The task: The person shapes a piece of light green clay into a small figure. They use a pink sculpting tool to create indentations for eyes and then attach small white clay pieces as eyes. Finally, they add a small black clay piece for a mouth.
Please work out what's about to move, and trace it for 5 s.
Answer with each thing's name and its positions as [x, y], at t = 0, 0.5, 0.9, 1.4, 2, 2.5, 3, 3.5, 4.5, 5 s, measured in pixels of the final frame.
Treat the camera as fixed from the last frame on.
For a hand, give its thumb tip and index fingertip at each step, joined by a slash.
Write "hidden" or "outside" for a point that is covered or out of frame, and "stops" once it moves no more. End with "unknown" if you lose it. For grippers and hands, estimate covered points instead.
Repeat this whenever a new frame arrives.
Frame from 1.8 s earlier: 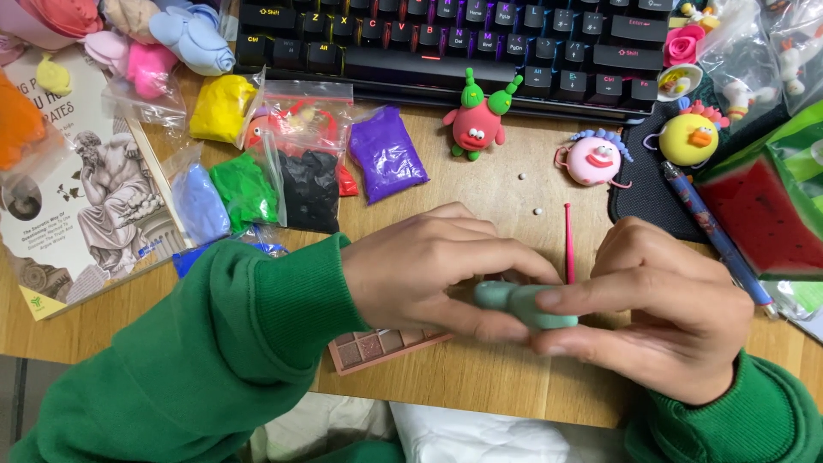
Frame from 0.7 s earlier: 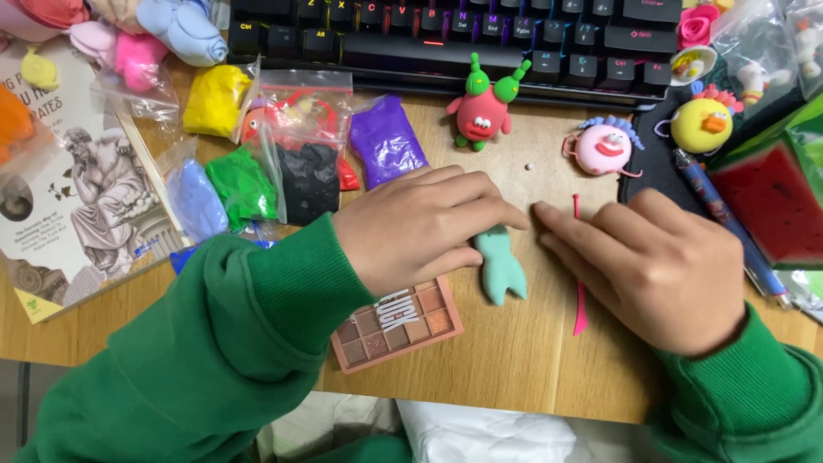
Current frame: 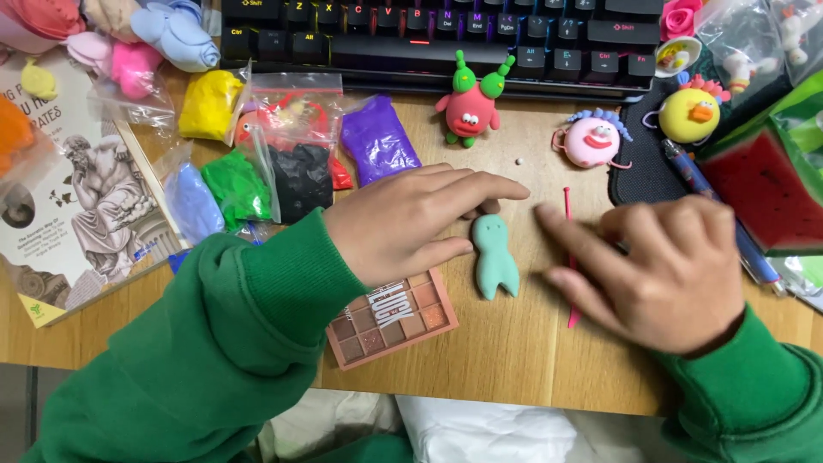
left hand: [464, 245]/[521, 196] [466, 249]/[521, 196] [467, 246]/[518, 199] [472, 247]/[516, 206] [470, 247]/[516, 205] [473, 245]/[515, 202] [469, 245]/[516, 196] [469, 243]/[516, 192] [465, 245]/[503, 198] [458, 239]/[496, 200]
right hand: [540, 270]/[542, 202] [540, 231]/[539, 194] [555, 222]/[561, 181] [523, 271]/[534, 200] [531, 264]/[538, 193] [515, 239]/[516, 168] [529, 235]/[532, 174] [565, 189]/[564, 166] [515, 238]/[520, 218] [501, 233]/[497, 214]

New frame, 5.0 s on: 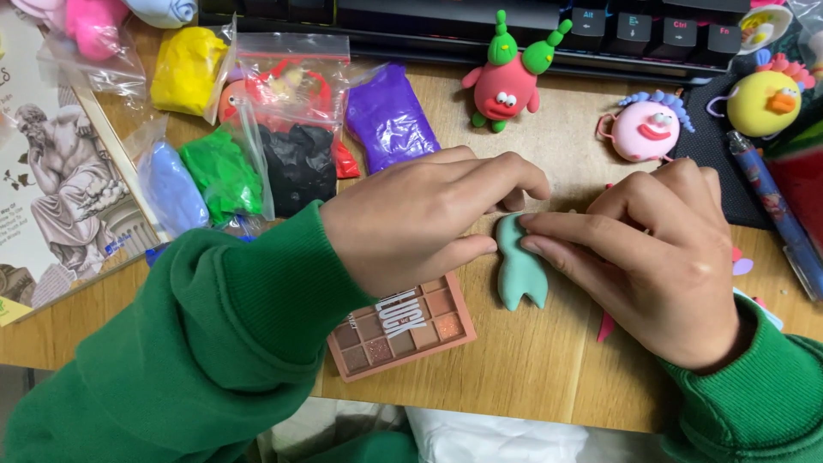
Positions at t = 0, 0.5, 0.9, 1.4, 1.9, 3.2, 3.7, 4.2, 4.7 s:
small white clay ball: [560, 154] [560, 154] [560, 154] [527, 229] hidden [535, 238] stops
left hand: [483, 241]/[535, 200] [485, 244]/[532, 201] [480, 240]/[537, 190] [491, 244]/[538, 192] [491, 241]/[536, 193] [499, 250]/[543, 200] [498, 248]/[546, 199] [507, 266]/[547, 211] [517, 267]/[547, 214]
right hand: [533, 235]/[530, 212] [549, 241]/[550, 198] [558, 247]/[549, 217] [559, 244]/[540, 219] [553, 248]/[537, 216] [572, 208]/[575, 192] [572, 234]/[581, 196] [585, 199]/[599, 190] [546, 255]/[559, 242]

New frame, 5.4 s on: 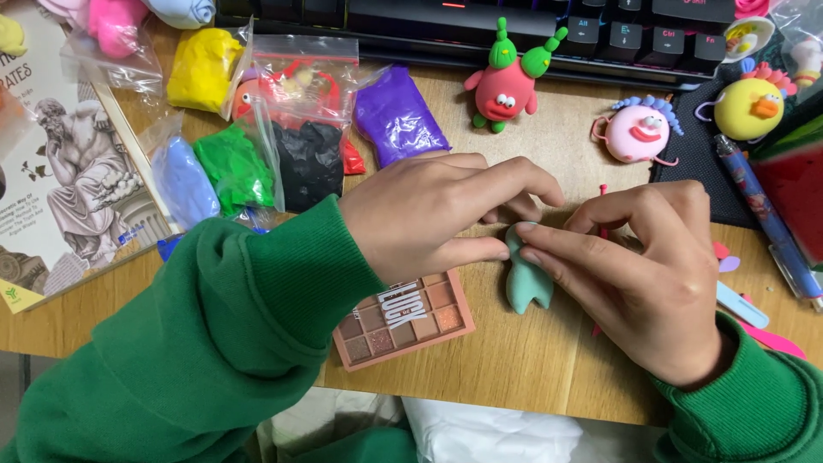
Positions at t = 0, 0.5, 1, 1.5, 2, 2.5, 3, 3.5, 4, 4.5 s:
left hand: [521, 262]/[547, 205] [511, 254]/[540, 196] [527, 235]/[547, 188] [532, 238]/[550, 195] [523, 236]/[549, 194] [525, 233]/[549, 197] [519, 225]/[548, 196] [512, 236]/[547, 199] [511, 234]/[547, 199] [519, 251]/[548, 204]
right hand: [535, 246]/[532, 224] [569, 260]/[551, 218] [603, 251]/[569, 223] [588, 260]/[556, 229] [578, 263]/[547, 231] [583, 259]/[547, 230] [586, 258]/[546, 233] [572, 258]/[528, 232] [585, 259]/[531, 229] [553, 258]/[554, 219]

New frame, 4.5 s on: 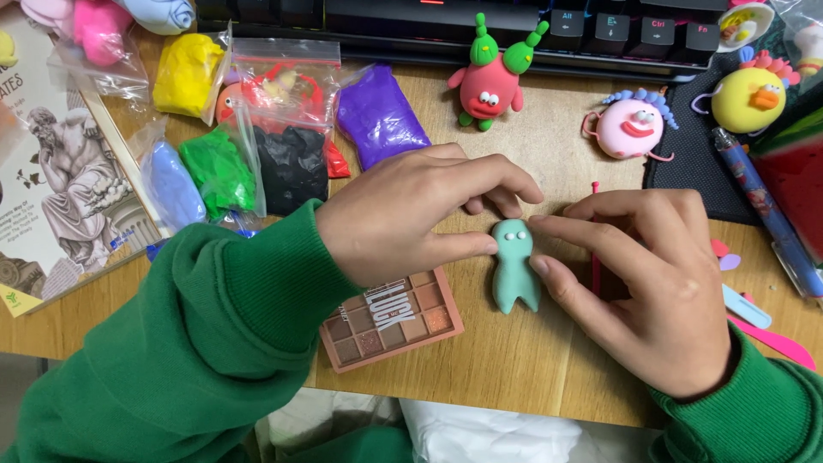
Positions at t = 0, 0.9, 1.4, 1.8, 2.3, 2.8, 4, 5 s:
light green clay figure: [514, 266] [560, 234] [545, 253] [548, 261] [550, 274] [556, 266] [547, 240] [542, 234]
small white clay ball: [522, 235] [570, 240] [561, 253] [569, 253] [575, 253] [571, 225] [564, 213] [558, 207]
small white clay ball: [509, 235] [552, 236] [546, 248] [552, 250] [558, 252] [555, 224] [546, 210] [544, 207]
left hand: [503, 252]/[530, 204] [536, 252]/[571, 177] [548, 267]/[580, 214] [546, 263]/[595, 219] [554, 268]/[596, 222] [553, 239]/[590, 210] [554, 230]/[587, 183] [563, 243]/[568, 139]
right hand: [538, 259]/[538, 220] [576, 249]/[579, 214] [565, 264]/[571, 228] [568, 266]/[573, 223] [587, 258]/[571, 226] [590, 265]/[578, 211] [555, 292]/[574, 189] [515, 284]/[568, 177]

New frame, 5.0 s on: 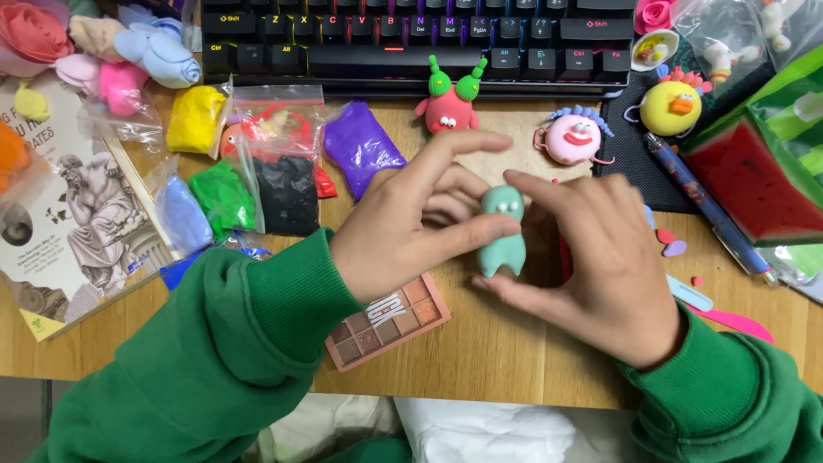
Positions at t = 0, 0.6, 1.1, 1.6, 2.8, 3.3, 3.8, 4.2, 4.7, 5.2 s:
bag of bright green clay: [224, 199] [224, 199] [224, 199] [224, 199] [224, 199] [224, 199] [152, 235] [186, 225] [252, 260] [252, 260]
pink eyeshadow palette: [382, 309] [382, 309] [382, 309] [382, 309] [382, 309] [382, 309] [382, 309] [382, 309] [358, 300] [340, 311]
left hand: [507, 230]/[505, 147] [490, 273]/[449, 254] [485, 263]/[460, 256] [495, 271]/[454, 266] unknown
right hand: [482, 276]/[514, 179] [493, 289]/[544, 195] [496, 280]/[548, 261] [736, 260]/[715, 225] [675, 220]/[683, 227] [689, 193]/[690, 203] [685, 265]/[669, 250] [423, 425]/[415, 396] [472, 402]/[462, 383] [492, 409]/[481, 393]

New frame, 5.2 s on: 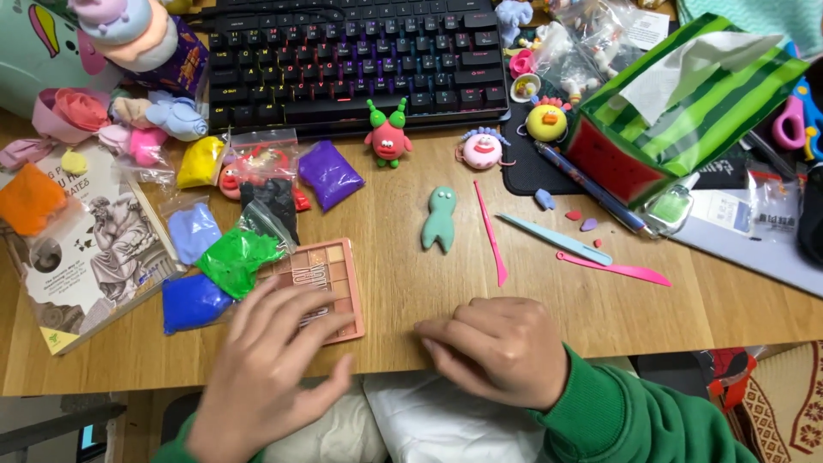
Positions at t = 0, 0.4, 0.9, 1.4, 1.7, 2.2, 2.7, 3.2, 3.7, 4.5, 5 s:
light green clay figure: [440, 219] [440, 219] [433, 219] [436, 223] [450, 246] [449, 254] [440, 260] [461, 255] [473, 229] [442, 242] [426, 236]
small white clay ball: [449, 194] [449, 194] [433, 196] [427, 201] hidden hidden hidden hidden hidden hidden hidden
small white clay ball: [441, 193] [441, 193] [426, 196] [420, 205] hidden hidden hidden hidden hidden hidden hidden
left hand: [346, 350]/[348, 317] [430, 269]/[427, 228] [428, 270]/[431, 237] [422, 254]/[448, 222] [438, 247]/[474, 208] [443, 249]/[472, 208] [442, 265]/[469, 217] [463, 241]/[482, 216] [476, 252]/[505, 227] [456, 284]/[471, 242] outside
right hand: [429, 336]/[422, 329] [466, 277]/[465, 252] [452, 271]/[456, 230] [439, 251]/[467, 252] [455, 248]/[469, 241] [452, 251]/[465, 241] [453, 264]/[457, 248] [458, 261]/[463, 252] [474, 251]/[474, 254] [724, 250]/[736, 214] outside

